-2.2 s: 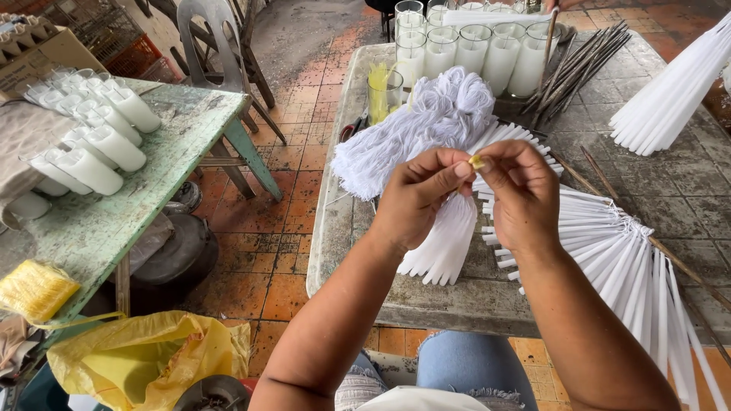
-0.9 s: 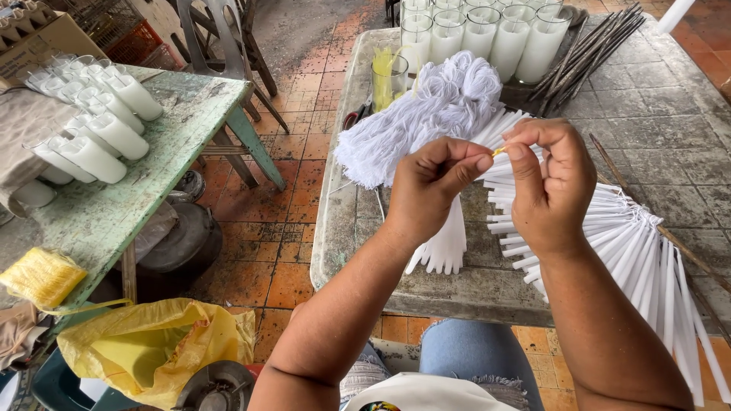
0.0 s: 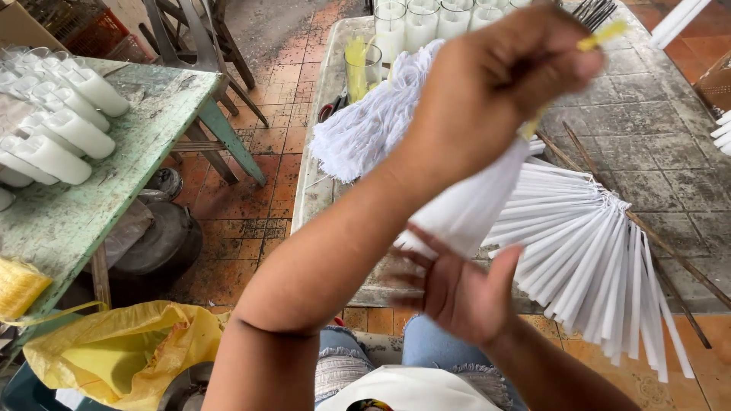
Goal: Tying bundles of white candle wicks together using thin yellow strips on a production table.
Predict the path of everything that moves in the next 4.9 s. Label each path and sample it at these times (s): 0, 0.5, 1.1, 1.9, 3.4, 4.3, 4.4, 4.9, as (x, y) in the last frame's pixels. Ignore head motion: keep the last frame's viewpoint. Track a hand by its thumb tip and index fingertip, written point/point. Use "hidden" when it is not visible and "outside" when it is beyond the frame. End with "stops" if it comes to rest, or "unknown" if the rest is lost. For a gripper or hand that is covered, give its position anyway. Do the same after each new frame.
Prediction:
bundle of thin white candles: (468, 205) (543, 99) (481, 110) (493, 121) stops
thin yellow strip: (588, 46) (457, 132) (423, 147) (441, 160) stops
thin yellow strip: hidden hidden hidden (386, 72) (341, 251) (338, 285) (341, 285) (378, 272)
long metal needle: (348, 202) (348, 202) (348, 202) (348, 202) (349, 214) (364, 214) (369, 218) (376, 226)
left hand: (589, 63)/(583, 67) (447, 138)/(448, 138) (408, 154)/(407, 153) (352, 204)/(356, 197) (375, 284)/(371, 256) (335, 249)/(333, 247) (339, 239)/(338, 239) (359, 210)/(360, 211)
right hand: (521, 258)/(402, 235) (548, 78)/(526, 89) (482, 88)/(507, 100) (390, 81)/(391, 62) (362, 279)/(362, 270) (391, 224)/(382, 200) (399, 229)/(391, 207) (399, 245)/(395, 235)

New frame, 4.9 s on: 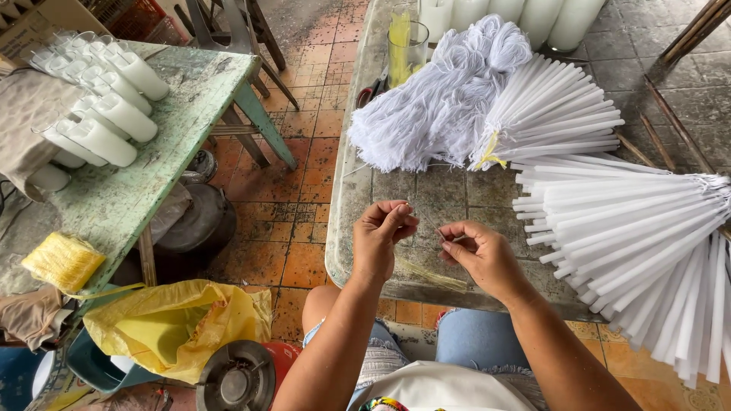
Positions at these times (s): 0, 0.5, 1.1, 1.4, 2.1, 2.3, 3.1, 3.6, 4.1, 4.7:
bundle of thin white candles: (634, 228) (634, 228) (634, 228) (634, 228) (634, 228) (634, 228) (634, 224) (657, 201) (546, 169) (499, 187)
thin yellow strip: (423, 272) (426, 260) (428, 260) (430, 260) (398, 184) (387, 186) (370, 189) (363, 188) (362, 188) hidden
long metal needle: (425, 225) (426, 220) (426, 220) (432, 220) (410, 198) (414, 203) (429, 221) (424, 222) (422, 222) (412, 219)
long wooden stick: (680, 126) (680, 126) (680, 126) (680, 126) (680, 126) (680, 126) outside (653, 107) (575, 96) (552, 139)
left hand: (404, 206)/(405, 207) (406, 202)/(409, 201) (408, 204)/(410, 202) (412, 203)/(414, 200) (389, 198)/(392, 185) (410, 211)/(411, 196) (405, 210)/(400, 198) (407, 213)/(398, 201) (402, 212)/(401, 201) (376, 198)/(387, 198)
right hand: (446, 244)/(440, 234) (440, 247)/(440, 234) (439, 245)/(439, 235) (447, 238)/(444, 231) (428, 216)/(420, 208) (425, 210)/(419, 200) outside outside (649, 123)/(652, 97) (569, 149)/(566, 125)

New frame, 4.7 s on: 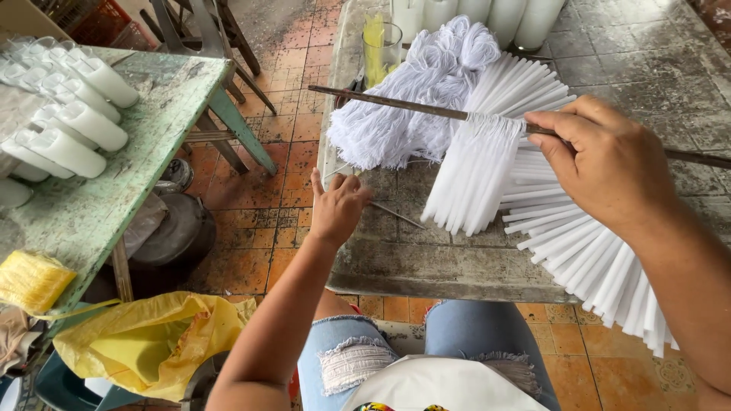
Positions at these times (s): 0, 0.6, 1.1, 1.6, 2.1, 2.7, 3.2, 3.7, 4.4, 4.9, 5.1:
bundle of thin white candles: (474, 174) (472, 180) (471, 184) (468, 187) (471, 185) (442, 179) (438, 177) (446, 168) (450, 161) stops
thin yellow strip: hidden hidden (358, 201) (393, 190) (400, 188) (409, 187) (402, 185) (395, 183) (392, 193) stops
long metal needle: (394, 213) (370, 153) (406, 145) (417, 141) (432, 138) (442, 103) (437, 93) (444, 110) (434, 134) (439, 142) (442, 145)
long wooden stick: (520, 126) (521, 127) (525, 132) (526, 134) (508, 133) (568, 136) outside (628, 54) (576, 38) (523, 5) outside
left hand: (358, 196)/(369, 195) (333, 163)/(331, 159) (361, 153)/(361, 147) (391, 149)/(396, 136) (414, 146)/(417, 137) (399, 142)/(404, 134) (396, 127)/(399, 123) (398, 144)/(395, 143) (390, 160)/(387, 158) (389, 163)/(384, 166) (392, 166)/(387, 169)
right hand: (536, 136)/(532, 114) (550, 133)/(555, 118) (549, 135)/(551, 124) (536, 138)/(517, 126) (529, 132)/(490, 126) (698, 166)/(667, 130) outside (693, 116)/(684, 102) (626, 69)/(609, 52) (553, 20)/(539, 6) (554, 19)/(544, 4)

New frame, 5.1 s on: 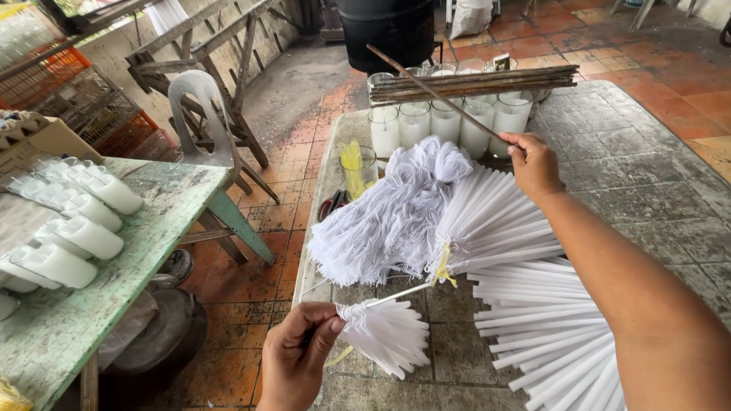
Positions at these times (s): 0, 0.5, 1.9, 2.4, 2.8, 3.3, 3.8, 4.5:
bundle of thin white candles: (388, 335) (385, 341) (389, 335) (392, 336) (390, 329) (404, 363) (394, 352) (395, 361)
thin yellow strip: (340, 355) (339, 361) (342, 358) (352, 353) (338, 339) (346, 327) (378, 282) (493, 376)
long metal needle: (394, 296) (397, 300) (406, 304) (410, 293) (422, 264) (453, 299) (454, 325) hidden
long wooden stick: (451, 105) (471, 176) (587, 141) (533, 154) stops
left hand: (339, 322)/(336, 324) (341, 328)/(338, 326) (346, 328)/(344, 328) (365, 311)/(361, 309) (371, 273)/(368, 258) (384, 262)/(382, 249) (566, 389)/(560, 403) outside
right hand: (512, 148)/(501, 136) (518, 189)/(505, 180) (587, 177)/(594, 165) (562, 144)/(572, 134) (413, 307)/(400, 266) (388, 283)/(380, 284) (383, 289)/(376, 277) (384, 274)/(377, 255)

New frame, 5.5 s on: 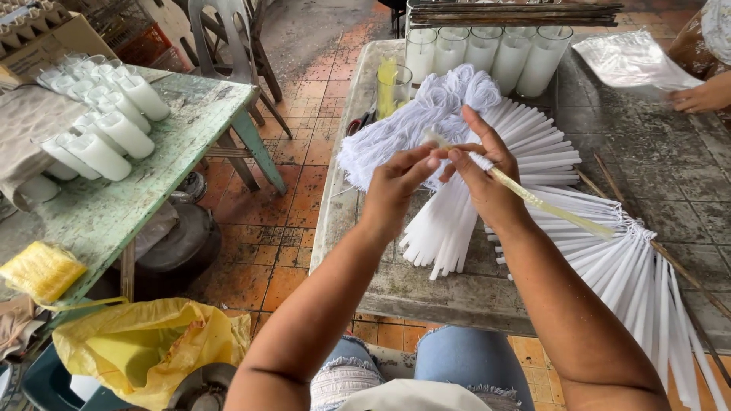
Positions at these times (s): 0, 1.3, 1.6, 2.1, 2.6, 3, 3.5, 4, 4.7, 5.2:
thin yellow strip: (537, 202) (467, 124) (463, 125) (458, 130) (460, 154) (513, 91) (506, 120) (527, 164) (484, 154) (479, 148)
left hand: (441, 159)/(439, 146) (485, 108)/(474, 63) (480, 105)/(484, 79) (471, 97)/(478, 92) (475, 106)/(482, 93) (498, 119)/(493, 108) (498, 120)/(496, 121) (509, 163)/(516, 150) (481, 144)/(475, 143) (471, 151)/(470, 148)
right hand: (453, 151)/(468, 110) (470, 138)/(469, 135) (467, 141)/(468, 137) (461, 146)/(462, 141) (460, 127)/(457, 119) (486, 103)/(492, 103) (510, 113)/(515, 111) (509, 143)/(477, 140) (486, 160)/(490, 156) (488, 149)/(483, 150)

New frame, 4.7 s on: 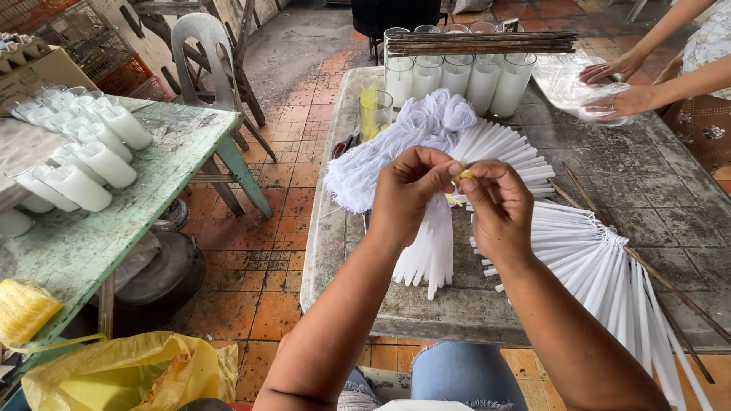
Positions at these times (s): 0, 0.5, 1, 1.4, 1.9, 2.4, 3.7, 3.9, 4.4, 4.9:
bundle of thin white candles: (428, 245) (429, 253) (427, 252) (428, 255) (432, 253) (427, 256) (427, 257) stops
thin yellow strip: (464, 175) (459, 169) (444, 183) (452, 182) (445, 184) (445, 180) (451, 182) (448, 181) (446, 183) (456, 174)
left hand: (461, 165)/(455, 164) (452, 172)/(450, 170) (440, 185)/(447, 182) (446, 189)/(449, 186) (443, 183)/(449, 181) (444, 188)/(442, 183) (444, 188)/(441, 182) (440, 186)/(438, 184) (443, 187)/(441, 184) (447, 183)/(447, 185)
right hand: (466, 180)/(470, 176) (467, 169)/(463, 170) (455, 181)/(451, 182) (468, 177)/(466, 181) (458, 182)/(459, 179) (456, 172)/(457, 175) (452, 185)/(457, 171) (444, 191)/(454, 164) (457, 172)/(455, 173) (468, 156)/(470, 152)

